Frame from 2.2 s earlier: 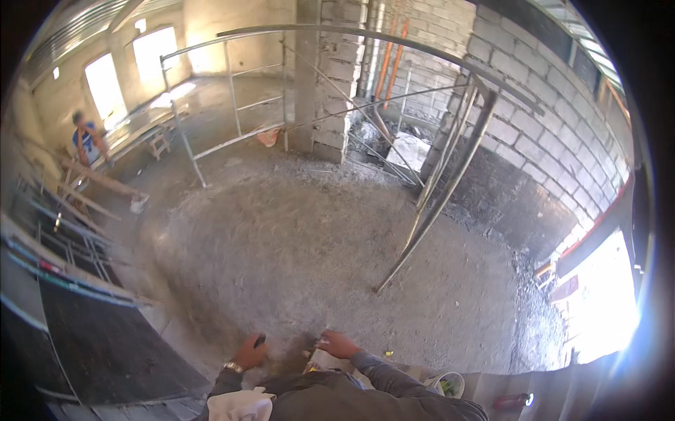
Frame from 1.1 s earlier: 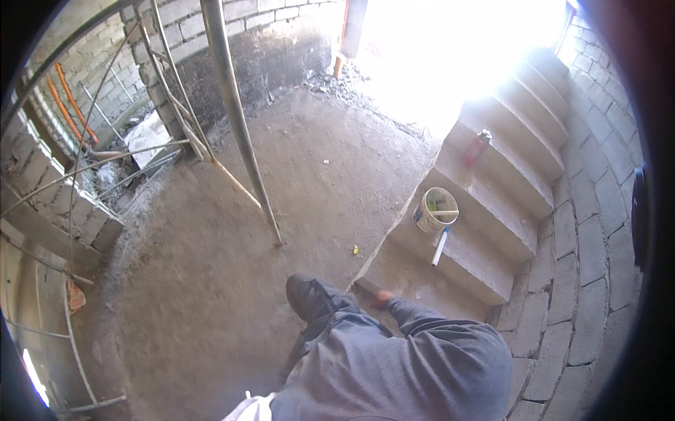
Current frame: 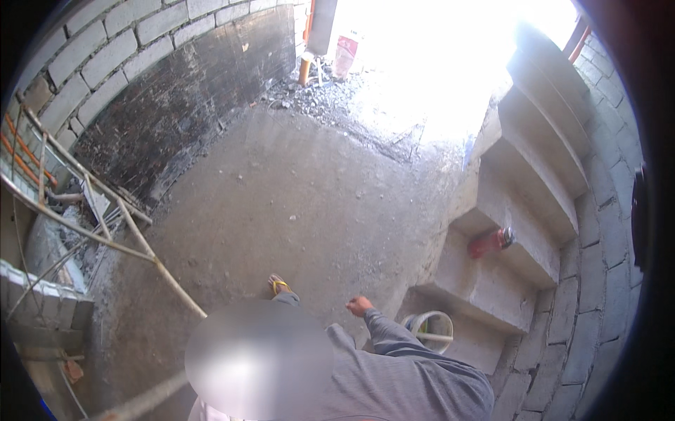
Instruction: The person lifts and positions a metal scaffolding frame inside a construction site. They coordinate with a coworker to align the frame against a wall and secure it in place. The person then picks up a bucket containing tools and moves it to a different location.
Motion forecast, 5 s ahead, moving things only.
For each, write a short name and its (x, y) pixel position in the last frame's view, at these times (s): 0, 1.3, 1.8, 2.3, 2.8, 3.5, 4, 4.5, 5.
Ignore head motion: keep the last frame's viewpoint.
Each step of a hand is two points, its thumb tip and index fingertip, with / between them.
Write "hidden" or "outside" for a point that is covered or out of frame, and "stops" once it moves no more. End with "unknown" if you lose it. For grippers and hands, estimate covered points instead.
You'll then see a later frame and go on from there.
metal scaffolding frame: (111, 226) (111, 226) (111, 226) (111, 226) (111, 226) (111, 226) (111, 226) (111, 226) (94, 256)
left hand: (245, 356)/(245, 353) (254, 289)/(254, 292) (171, 267)/(174, 267) (78, 153)/(77, 165) (70, 101)/(68, 105) (101, 166)/(94, 173) (107, 225)/(105, 236) (87, 229)/(84, 246) (77, 234)/(81, 242)
right hand: (345, 305)/(349, 304) (266, 159)/(265, 158) (184, 200)/(183, 201) (112, 229)/(98, 234) (118, 233)/(113, 238) (120, 234)/(117, 236) (124, 238)/(120, 239) (127, 227)/(124, 235) (125, 227)/(123, 228)

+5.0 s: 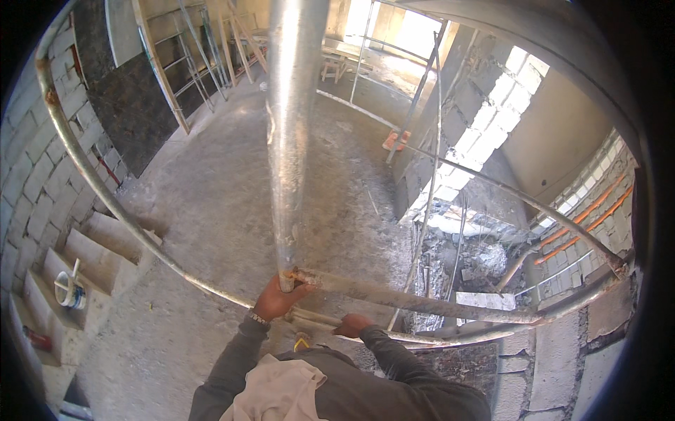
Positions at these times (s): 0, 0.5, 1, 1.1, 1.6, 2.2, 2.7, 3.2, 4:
metal scaffolding frame: (287, 282) (282, 286) (273, 289) (264, 287) (270, 289) (290, 286) (291, 279) (283, 287) (284, 298)
left hand: (310, 288)/(306, 283) (303, 288)/(300, 281) (276, 284)/(283, 283) (256, 276)/(267, 275) (274, 281)/(276, 286) (311, 284)/(306, 285) (310, 281)/(306, 281) (304, 284)/(302, 283) (298, 287)/(297, 291)
right hand: (333, 332)/(345, 328) (332, 333)/(344, 328) (328, 333)/(335, 331) (322, 330)/(329, 328) (326, 330)/(334, 326) (358, 339)/(361, 325) (363, 334)/(369, 324) (358, 338)/(370, 331) (365, 346)/(369, 338)

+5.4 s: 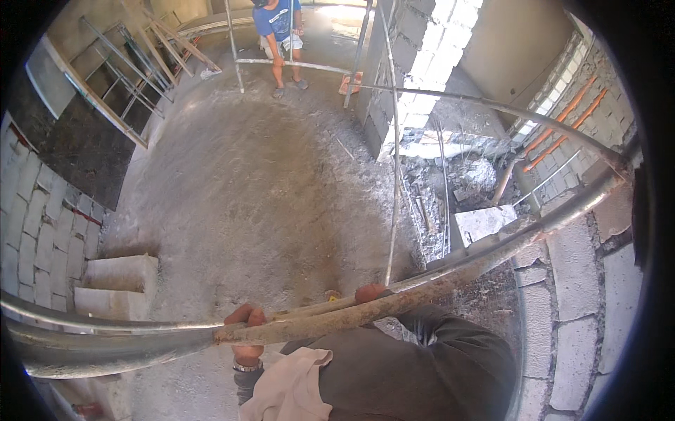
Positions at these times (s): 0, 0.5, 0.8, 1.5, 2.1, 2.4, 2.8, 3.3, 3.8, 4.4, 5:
metal scaffolding frame: (253, 324) (220, 347) (215, 353) (253, 398) outside outside outside outside outside outside outside
left hand: (258, 309)/(259, 321) (217, 334)/(223, 345) (217, 343)/(222, 355) (262, 410)/(263, 415) outside outside outside outside outside outside outside
right hand: (359, 303)/(363, 300) (339, 316)/(342, 312) (340, 329)/(343, 325) (358, 372)/(363, 367) (358, 400)/(359, 396) outside outside outside outside outside outside

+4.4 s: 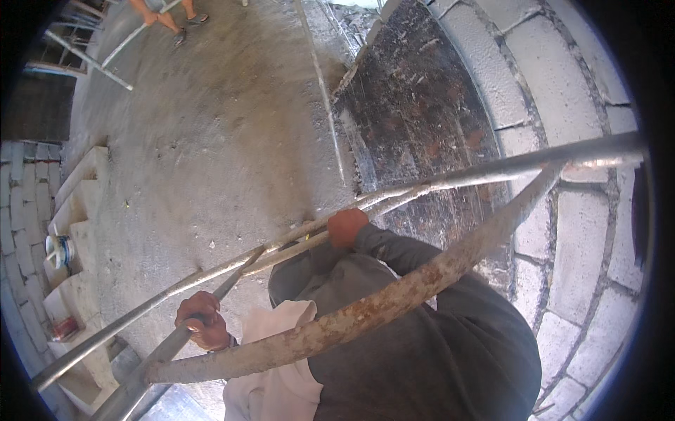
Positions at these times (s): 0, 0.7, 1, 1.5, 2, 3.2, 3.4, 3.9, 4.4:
metal scaffolding frame: (209, 305) (214, 303) (214, 299) (204, 312) (217, 292) (197, 298) (193, 293) (199, 312) (222, 317)
left hand: (188, 332)/(208, 312) (199, 321)/(213, 310) (196, 312)/(210, 303) (183, 314)/(192, 310) (156, 295)/(170, 296) (148, 302)/(175, 300) (144, 297)/(170, 297) (169, 322)/(185, 313) (196, 327)/(207, 332)
right hand: (339, 240)/(340, 233) (337, 238)/(341, 232) (337, 236)/(341, 232) (326, 239)/(327, 231) (310, 233)/(309, 226) (305, 222)/(303, 216) (308, 214)/(307, 213) (308, 232)/(307, 226) (372, 192)/(380, 167)

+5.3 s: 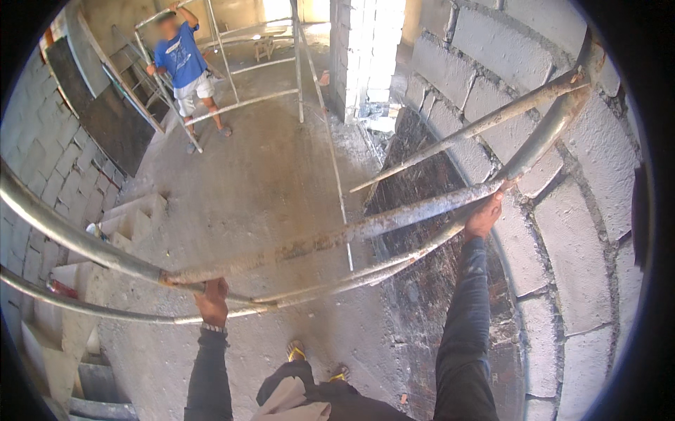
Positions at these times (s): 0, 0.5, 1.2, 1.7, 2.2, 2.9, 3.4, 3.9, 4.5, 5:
metal scaffolding frame: (227, 294) (223, 291) (220, 277) (221, 276) (224, 275) (227, 273) (231, 270) (261, 271) (238, 286) (228, 286)
left hand: (212, 275)/(218, 288) (211, 265)/(219, 278) (217, 256)/(221, 270) (218, 254)/(225, 264) (211, 249)/(218, 260) (206, 248)/(210, 256) (203, 244)/(208, 255) (188, 247)/(195, 258) (192, 259)/(199, 270) (196, 259)/(203, 269)
right hand: (498, 194)/(485, 190) (498, 184)/(481, 185) (491, 173)/(477, 172) (491, 174)/(484, 166) (480, 170)/(466, 171) (467, 167)/(457, 170) (460, 167)/(459, 165) (471, 162)/(458, 164) (477, 176)/(466, 177) (473, 177)/(465, 176)

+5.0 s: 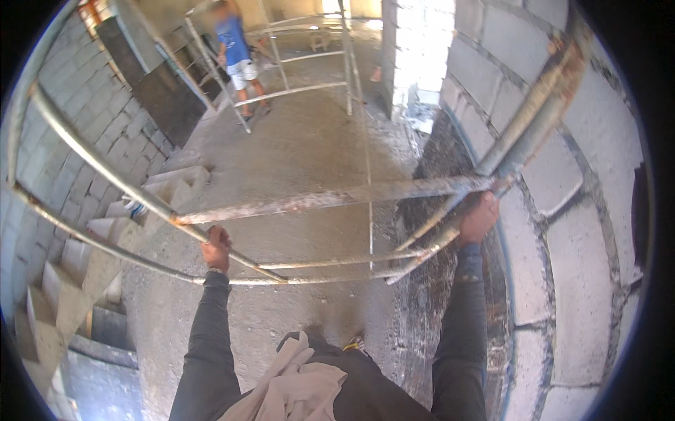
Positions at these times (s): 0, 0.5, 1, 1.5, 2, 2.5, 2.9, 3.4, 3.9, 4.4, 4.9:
metal scaffolding frame: (232, 253) (230, 253) (233, 247) (238, 243) (223, 244) (214, 239) (224, 243) (222, 248) (229, 251) (223, 254) (222, 248)
left hand: (216, 228)/(221, 237) (221, 226)/(226, 235) (225, 217)/(232, 227) (229, 215)/(236, 224) (232, 215)/(237, 224) (186, 201)/(181, 183) (192, 154)/(194, 159) (184, 159)/(188, 165) (182, 160)/(183, 161) (184, 162)/(183, 160) (188, 159)/(184, 159)
right hand: (483, 190)/(478, 189) (486, 188)/(476, 188) (480, 178)/(472, 177) (533, 111)/(536, 101) (526, 78)/(520, 84) (524, 76)/(522, 82) (523, 77)/(520, 78) (514, 70)/(511, 77) (514, 68)/(509, 74) stops

